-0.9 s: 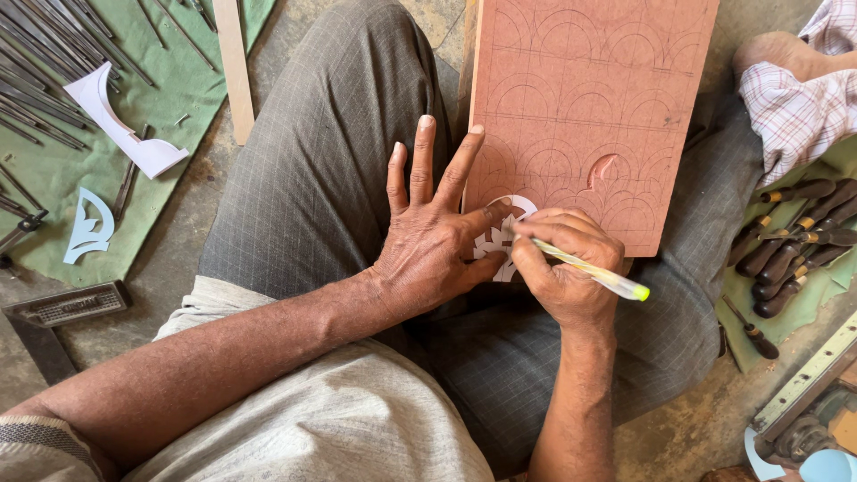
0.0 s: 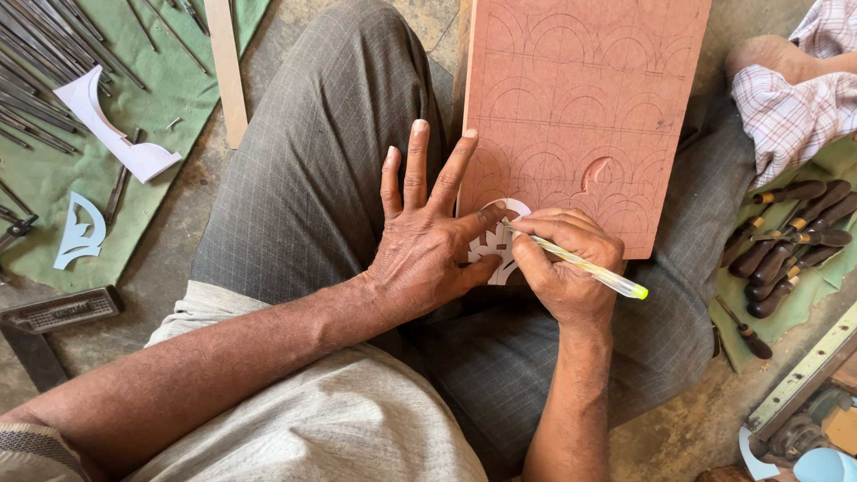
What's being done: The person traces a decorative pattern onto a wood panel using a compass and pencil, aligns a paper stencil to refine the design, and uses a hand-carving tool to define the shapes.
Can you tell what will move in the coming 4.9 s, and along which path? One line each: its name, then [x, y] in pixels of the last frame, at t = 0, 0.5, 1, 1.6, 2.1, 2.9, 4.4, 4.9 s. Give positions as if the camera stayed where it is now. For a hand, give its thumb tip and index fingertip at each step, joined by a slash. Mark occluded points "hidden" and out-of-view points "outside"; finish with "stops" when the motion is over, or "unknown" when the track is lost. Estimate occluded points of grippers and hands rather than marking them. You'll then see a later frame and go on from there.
clear pen with neon yellow end: [578, 262] [577, 261] [582, 260] [575, 270] [580, 284] [588, 275] [563, 285] [568, 289]
left hand: [494, 266]/[505, 214] [493, 265]/[504, 213] [494, 267]/[505, 212] [494, 266]/[501, 214] [492, 267]/[502, 214] [500, 263]/[498, 231] [501, 251]/[484, 232] [500, 253]/[484, 232]
right hand: [526, 229]/[521, 217] [526, 229]/[521, 217] [528, 227]/[527, 215] [530, 233]/[526, 221] [533, 238]/[533, 226] [539, 241]/[543, 224] [529, 242]/[530, 231] [532, 244]/[531, 233]

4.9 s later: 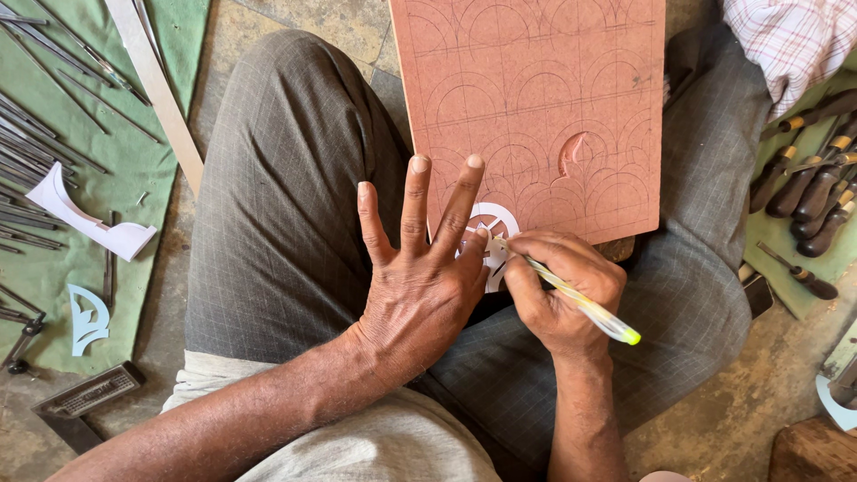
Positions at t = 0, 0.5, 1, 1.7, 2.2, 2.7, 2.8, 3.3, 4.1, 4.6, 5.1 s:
left hand: [490, 264]/[469, 245] [484, 263]/[468, 245] [487, 266]/[467, 251] [484, 264]/[465, 247] [501, 246]/[474, 258] [494, 248]/[470, 265] [495, 247]/[470, 266] [492, 250]/[469, 266] [494, 250]/[470, 265] [495, 247]/[465, 269] [486, 248]/[462, 269]

